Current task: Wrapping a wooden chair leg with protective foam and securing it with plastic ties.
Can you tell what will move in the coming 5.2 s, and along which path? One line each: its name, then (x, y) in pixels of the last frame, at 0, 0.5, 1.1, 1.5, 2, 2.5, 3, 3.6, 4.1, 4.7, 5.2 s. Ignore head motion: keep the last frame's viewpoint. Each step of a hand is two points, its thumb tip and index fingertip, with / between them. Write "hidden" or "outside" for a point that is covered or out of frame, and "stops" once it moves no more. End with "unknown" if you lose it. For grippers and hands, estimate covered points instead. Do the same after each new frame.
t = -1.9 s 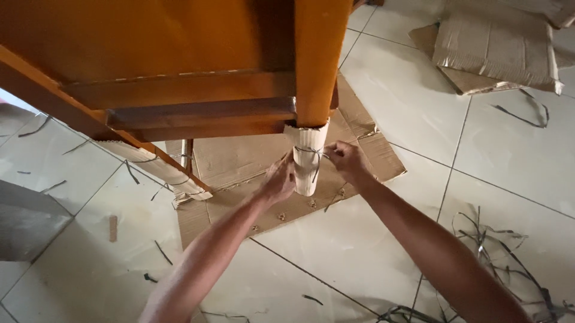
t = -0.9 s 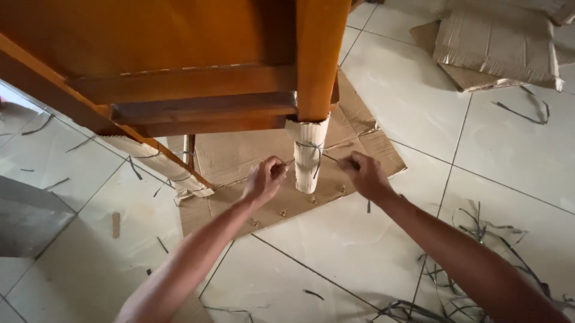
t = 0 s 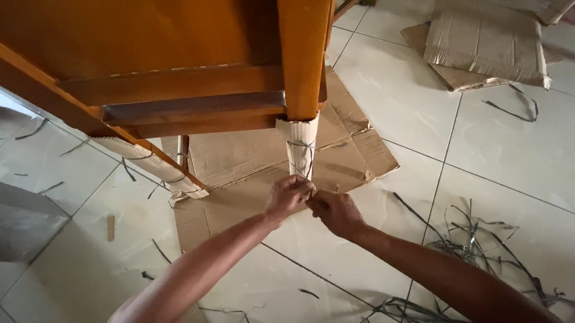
black plastic tie: (310, 187) (309, 187) (306, 181) (304, 177) (303, 175) (304, 176) (304, 177) (305, 176) (305, 178) (305, 180) (305, 168)
left hand: (311, 185)/(310, 186) (312, 190)/(312, 188) (307, 193)/(306, 182) (303, 182)/(302, 183) (296, 178)/(300, 174) (301, 179)/(304, 175) (303, 179)/(301, 167) (302, 180)/(298, 170) (302, 183)/(307, 166) (302, 186)/(305, 169) (290, 177)/(294, 175)
right hand: (314, 204)/(313, 209) (314, 181)/(316, 183) (305, 179)/(310, 180) (308, 180)/(308, 182) (311, 178)/(312, 178) (310, 180)/(309, 179) (311, 181)/(309, 181) (311, 181)/(312, 184) (310, 182)/(310, 182) (308, 183)/(310, 182) (323, 167)/(324, 166)

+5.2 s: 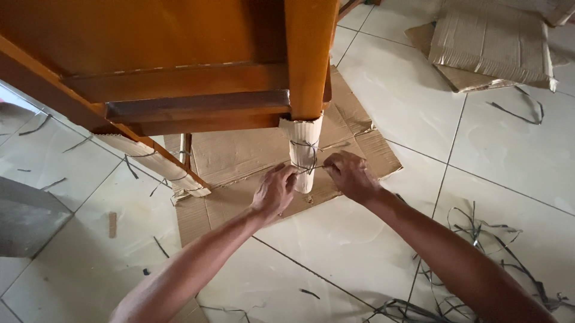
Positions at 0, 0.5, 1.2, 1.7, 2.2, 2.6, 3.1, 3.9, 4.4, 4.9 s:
left hand: (294, 177)/(297, 175) (291, 178)/(298, 177) (312, 175)/(314, 176) (314, 171)/(318, 169) (315, 169)/(317, 169) (315, 169)/(315, 169) (312, 168)/(308, 170) stops
right hand: (326, 167)/(328, 167) (327, 162)/(329, 161) (326, 177)/(322, 170) (322, 179)/(320, 175) (322, 172)/(324, 159) (320, 167)/(319, 164) (324, 175)/(325, 178) (320, 174)/(319, 177) stops

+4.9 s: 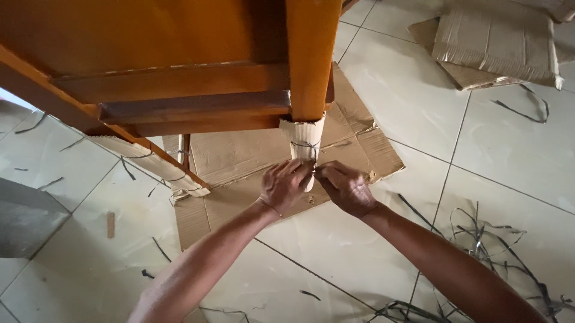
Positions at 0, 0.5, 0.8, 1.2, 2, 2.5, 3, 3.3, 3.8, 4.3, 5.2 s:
right hand: (319, 176)/(319, 178) (318, 171)/(318, 168) (318, 170)/(321, 169) (316, 172)/(321, 168) (318, 170)/(322, 166) (318, 170)/(317, 170) (319, 170)/(321, 164) (317, 170)/(318, 170) (319, 172)/(317, 172) (317, 172)/(315, 172) (315, 174)/(312, 171)

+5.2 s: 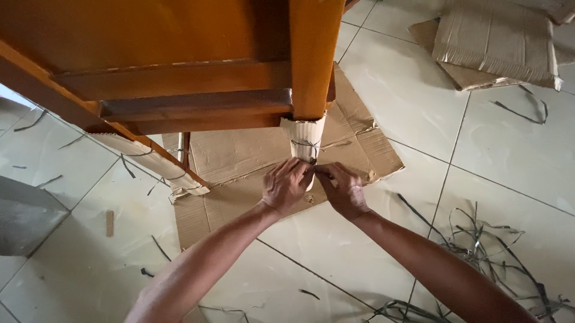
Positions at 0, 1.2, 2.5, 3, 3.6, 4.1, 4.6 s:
left hand: (315, 170)/(307, 173) (311, 174)/(306, 175) (300, 174)/(299, 171) (298, 177)/(300, 176) (308, 194)/(309, 190) (324, 208)/(325, 207) (351, 256)/(349, 254)
right hand: (317, 173)/(314, 170) (318, 176)/(317, 173) (332, 172)/(336, 174) (325, 199)/(327, 201) (359, 210)/(360, 210) (406, 212)/(406, 213) (437, 245)/(432, 246)

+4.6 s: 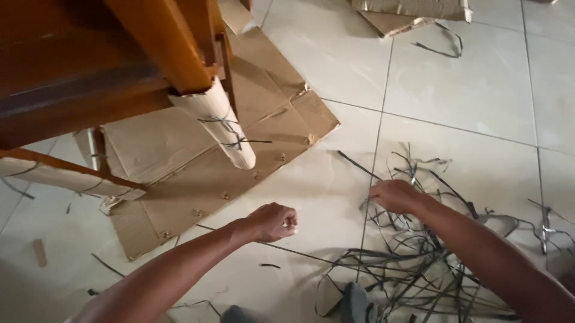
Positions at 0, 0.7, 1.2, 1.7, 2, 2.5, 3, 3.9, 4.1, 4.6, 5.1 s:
thin black plastic tie: (368, 201) (357, 208) (292, 185) (288, 183) (283, 177) (284, 172) (288, 208) (283, 147) (260, 134) (259, 153) (221, 152)
left hand: (292, 229)/(291, 227) (293, 224)/(295, 222) (292, 187)/(293, 195) (265, 183)/(264, 195) (251, 186)/(243, 194) (236, 183)/(227, 196) (263, 198)/(264, 204) (218, 165)/(218, 158) (222, 152)/(220, 146) (229, 149)/(232, 151) (211, 159)/(213, 157)
right hand: (375, 198)/(372, 200) (356, 208)/(359, 208) (295, 187)/(295, 185) (312, 181)/(317, 182) (316, 175)/(320, 177) (328, 169)/(332, 170) (280, 187)/(276, 176) (288, 144)/(294, 151) (268, 137)/(274, 140) (249, 141)/(247, 141) (252, 147)/(258, 149)

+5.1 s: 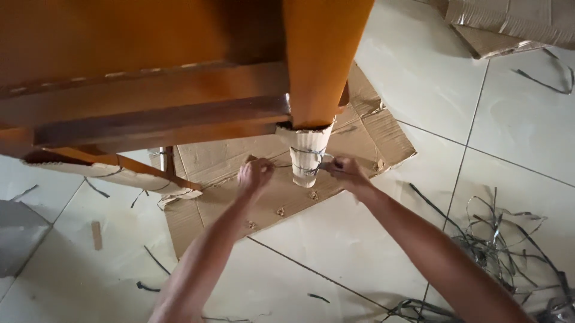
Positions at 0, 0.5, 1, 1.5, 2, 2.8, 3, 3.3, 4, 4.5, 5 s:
thin black plastic tie: (286, 166) (313, 198) (306, 200) (304, 198) (320, 191) (314, 192) (313, 193) (315, 195) (315, 189) (313, 192) (313, 196)
left hand: (272, 170)/(273, 167) (296, 203)/(297, 202) (300, 201)/(299, 201) (305, 200)/(308, 197) (321, 202)/(322, 201) (307, 204)/(314, 197) (310, 207)/(316, 202) (307, 200)/(313, 201) (307, 199)/(312, 197) (308, 196)/(311, 192) (309, 200)/(308, 193)
right hand: (323, 169)/(328, 172) (327, 207)/(328, 213) (316, 216)/(324, 224) (301, 212)/(307, 214) (325, 193)/(325, 192) (318, 196)/(320, 195) (319, 196)/(318, 195) (319, 198)/(319, 199) (318, 194)/(323, 192) (317, 197)/(315, 198) (319, 201)/(317, 200)

